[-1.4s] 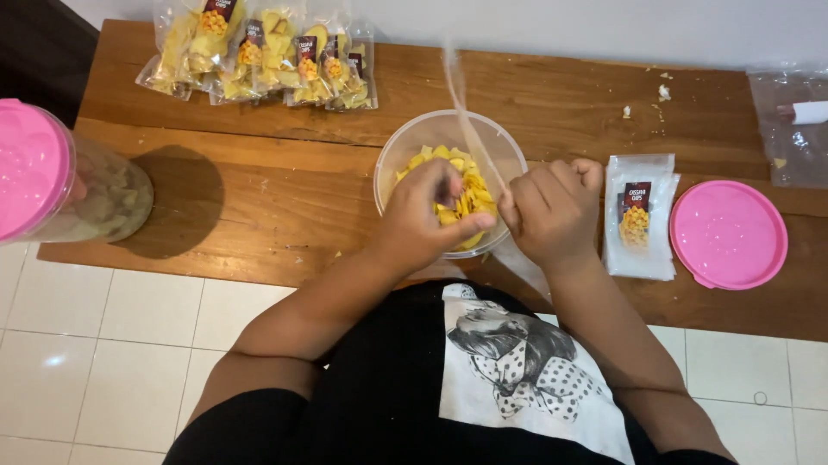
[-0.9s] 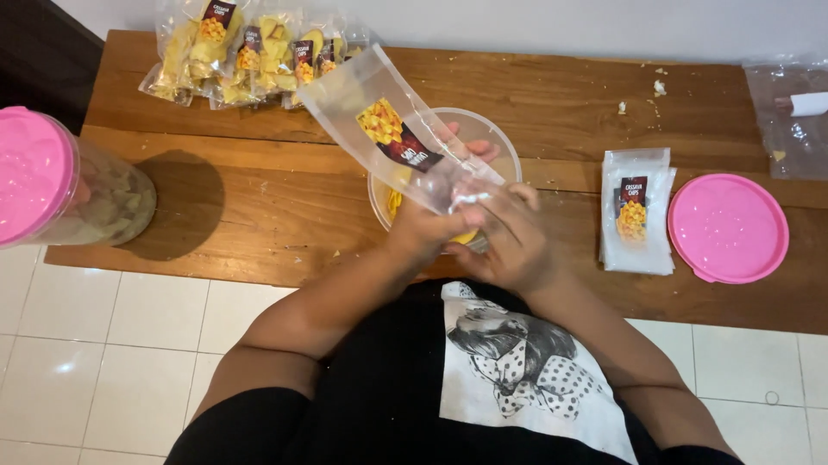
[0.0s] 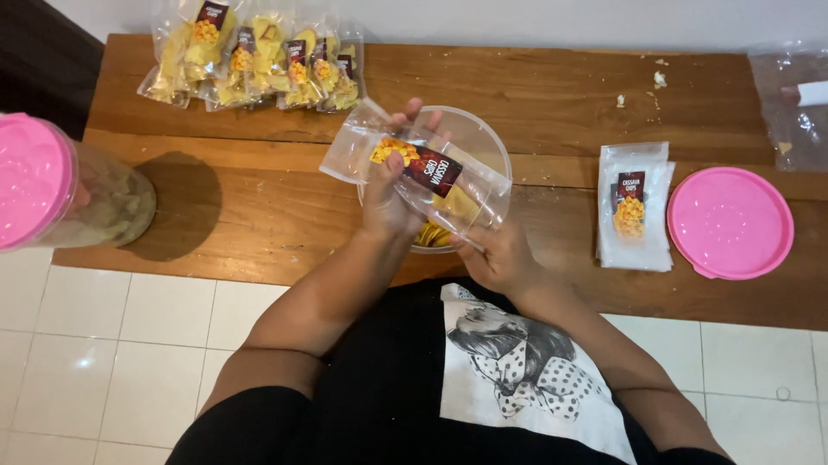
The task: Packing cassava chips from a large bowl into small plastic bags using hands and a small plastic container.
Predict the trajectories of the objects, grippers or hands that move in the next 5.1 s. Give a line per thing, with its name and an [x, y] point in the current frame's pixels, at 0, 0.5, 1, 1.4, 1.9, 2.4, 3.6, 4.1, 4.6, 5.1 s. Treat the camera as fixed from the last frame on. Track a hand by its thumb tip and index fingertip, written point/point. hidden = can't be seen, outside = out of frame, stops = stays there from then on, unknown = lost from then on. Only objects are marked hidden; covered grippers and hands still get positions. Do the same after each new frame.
clear plastic bag with cassava chips label: [417, 169] [407, 166] [359, 171] [341, 182] [322, 164] [340, 184] [366, 190] [365, 194] stops
handful of yellow cassava chips: hidden hidden hidden hidden hidden hidden [449, 171] [441, 169] [433, 178] hidden
left hand: [393, 151]/[399, 114] [317, 103]/[334, 108] [362, 194]/[355, 131] [322, 220]/[334, 161] [335, 186]/[331, 120] [370, 218]/[342, 161] [393, 222]/[370, 153] [404, 217]/[374, 155] stops
right hand: [448, 240]/[437, 223] [427, 232]/[408, 212] [388, 237]/[351, 203] [366, 214]/[326, 210] [351, 161]/[317, 163] [433, 242]/[395, 193] [439, 188]/[456, 150] [435, 188]/[460, 156] [449, 181]/[451, 166] [465, 186]/[465, 174]

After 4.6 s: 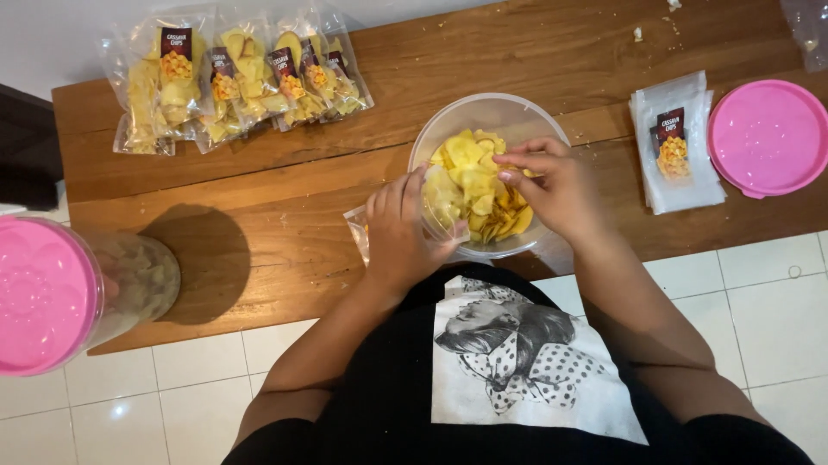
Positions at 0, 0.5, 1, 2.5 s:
right hand: [500, 172]/[500, 156] [513, 171]/[512, 159] [506, 186]/[501, 158] [481, 187]/[462, 189]

